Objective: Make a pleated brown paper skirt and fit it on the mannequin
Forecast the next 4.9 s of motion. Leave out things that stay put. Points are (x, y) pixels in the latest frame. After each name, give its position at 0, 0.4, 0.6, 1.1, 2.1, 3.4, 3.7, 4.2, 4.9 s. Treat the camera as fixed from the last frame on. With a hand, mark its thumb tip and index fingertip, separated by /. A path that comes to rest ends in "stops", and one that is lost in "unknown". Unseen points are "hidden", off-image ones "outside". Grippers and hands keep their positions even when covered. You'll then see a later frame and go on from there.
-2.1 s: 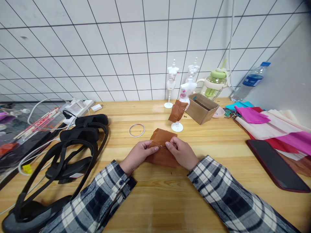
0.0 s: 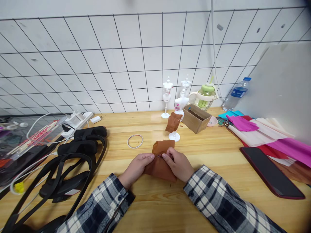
brown rectangular paper sheet: (161, 157) (161, 157) (161, 156) (161, 156) (161, 157) (162, 156) (161, 155) (162, 155) (166, 146)
left hand: (157, 156)/(161, 161) (157, 156)/(159, 163) (156, 155)/(161, 158) (157, 155)/(159, 162) (156, 155)/(158, 161) (159, 158)/(160, 165) (159, 158)/(159, 166) (159, 159)/(158, 168) (156, 164)/(161, 162)
right hand: (163, 154)/(168, 159) (162, 155)/(167, 160) (162, 154)/(167, 160) (163, 153)/(168, 159) (163, 153)/(166, 160) (161, 155)/(165, 160) (161, 155)/(165, 158) (162, 155)/(167, 159) (169, 150)/(171, 154)

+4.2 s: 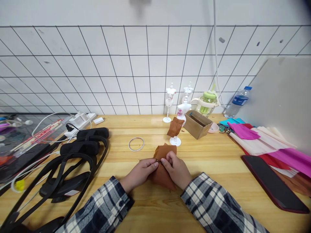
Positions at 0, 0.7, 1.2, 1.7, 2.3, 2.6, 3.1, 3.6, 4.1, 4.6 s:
brown rectangular paper sheet: (163, 159) (167, 151) (170, 162) (159, 164) (161, 160) (160, 157) (160, 158) (161, 156) (160, 167) (160, 159)
brown irregular paper piece: hidden (154, 177) (146, 166) (136, 162) (122, 157) stops
black thread snips: (160, 161) (168, 161) (173, 160) (165, 165) (182, 152) (187, 154) stops
left hand: (160, 164)/(159, 172) (157, 168)/(161, 167) (144, 164)/(142, 153) (134, 149)/(133, 142) (156, 172)/(156, 171) (157, 177)/(156, 168) (155, 170)/(154, 171) (154, 168)/(155, 169) (156, 169)/(159, 162) (155, 169)/(159, 162)
right hand: (163, 159)/(168, 163) (171, 155)/(172, 158) (172, 163)/(174, 160) (165, 166)/(159, 165) (179, 154)/(181, 150) (163, 174)/(164, 171) (165, 174)/(166, 170) (164, 172)/(164, 171) (166, 165)/(168, 168) (166, 170)/(164, 160)

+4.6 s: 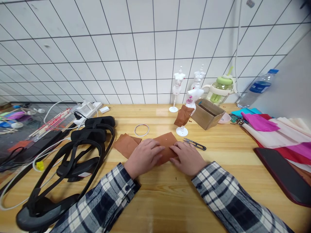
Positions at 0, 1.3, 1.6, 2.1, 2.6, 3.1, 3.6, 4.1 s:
left hand: (160, 157)/(165, 151) (162, 163)/(164, 154) (161, 156)/(164, 156) (158, 155)/(160, 156) (156, 152)/(158, 153) (152, 151)/(156, 153) (155, 150)/(154, 152) (156, 149)/(154, 151)
right hand: (172, 159)/(170, 149) (174, 155)/(170, 156) (175, 155)/(174, 157) (180, 158)/(179, 157) (187, 155)/(183, 156) (180, 155)/(176, 150) (179, 151)/(179, 153) (177, 150)/(181, 153)

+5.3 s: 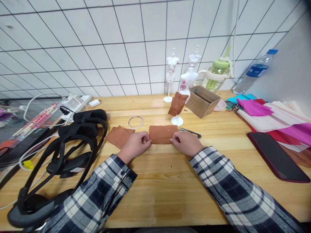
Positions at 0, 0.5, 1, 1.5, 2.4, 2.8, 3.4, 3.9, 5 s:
left hand: (150, 141)/(148, 143) (156, 141)/(159, 135) (156, 142)/(153, 132) (154, 138)/(151, 140) (156, 146)/(165, 143) (160, 150)/(167, 141) (162, 152)/(163, 139) (163, 153)/(164, 138) (158, 145)/(161, 134)
right hand: (172, 139)/(176, 142) (171, 139)/(176, 142) (172, 139)/(176, 142) (172, 138)/(176, 142) (172, 139)/(176, 141) (171, 140)/(169, 128) (176, 145)/(173, 133) (163, 152)/(162, 136) (173, 143)/(171, 141)

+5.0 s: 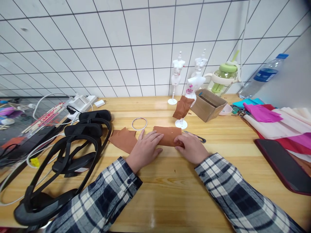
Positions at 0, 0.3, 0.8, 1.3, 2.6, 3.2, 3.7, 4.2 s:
black thread snips: (196, 137) (194, 133) (191, 127) (173, 136) hidden (175, 137) stops
thin white tape roll: (139, 124) (139, 124) (139, 124) (139, 124) (161, 139) (162, 139) (160, 138) (156, 136)
left hand: (161, 148)/(165, 137) (158, 147)/(162, 149) (165, 156)/(169, 149) (162, 150)/(166, 141) (164, 153)/(169, 149) (165, 153)/(170, 148) (164, 150)/(169, 145) (155, 142)/(155, 144)
right hand: (177, 146)/(175, 144) (184, 140)/(184, 138) (194, 130)/(197, 132) (181, 133)/(180, 131) (168, 148)/(169, 138) (168, 149)/(174, 148) (171, 146)/(172, 144) (179, 138)/(180, 141)

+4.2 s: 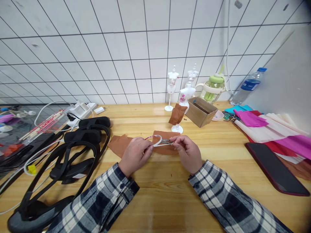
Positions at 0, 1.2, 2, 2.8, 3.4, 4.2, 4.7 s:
thin white tape roll: (153, 141) (137, 137) stops
short white tape strip: hidden (161, 148) (163, 148) (153, 149) (153, 150) (155, 152) (155, 153)
left hand: (152, 147)/(152, 149) (152, 145)/(153, 147) (154, 144)/(157, 140) (150, 152)/(153, 148) stops
right hand: (174, 143)/(175, 145) (169, 149)/(171, 150) (167, 146)/(163, 146) (158, 147)/(157, 146) (157, 148)/(156, 148) (162, 149)/(160, 144) (163, 151)/(161, 144)

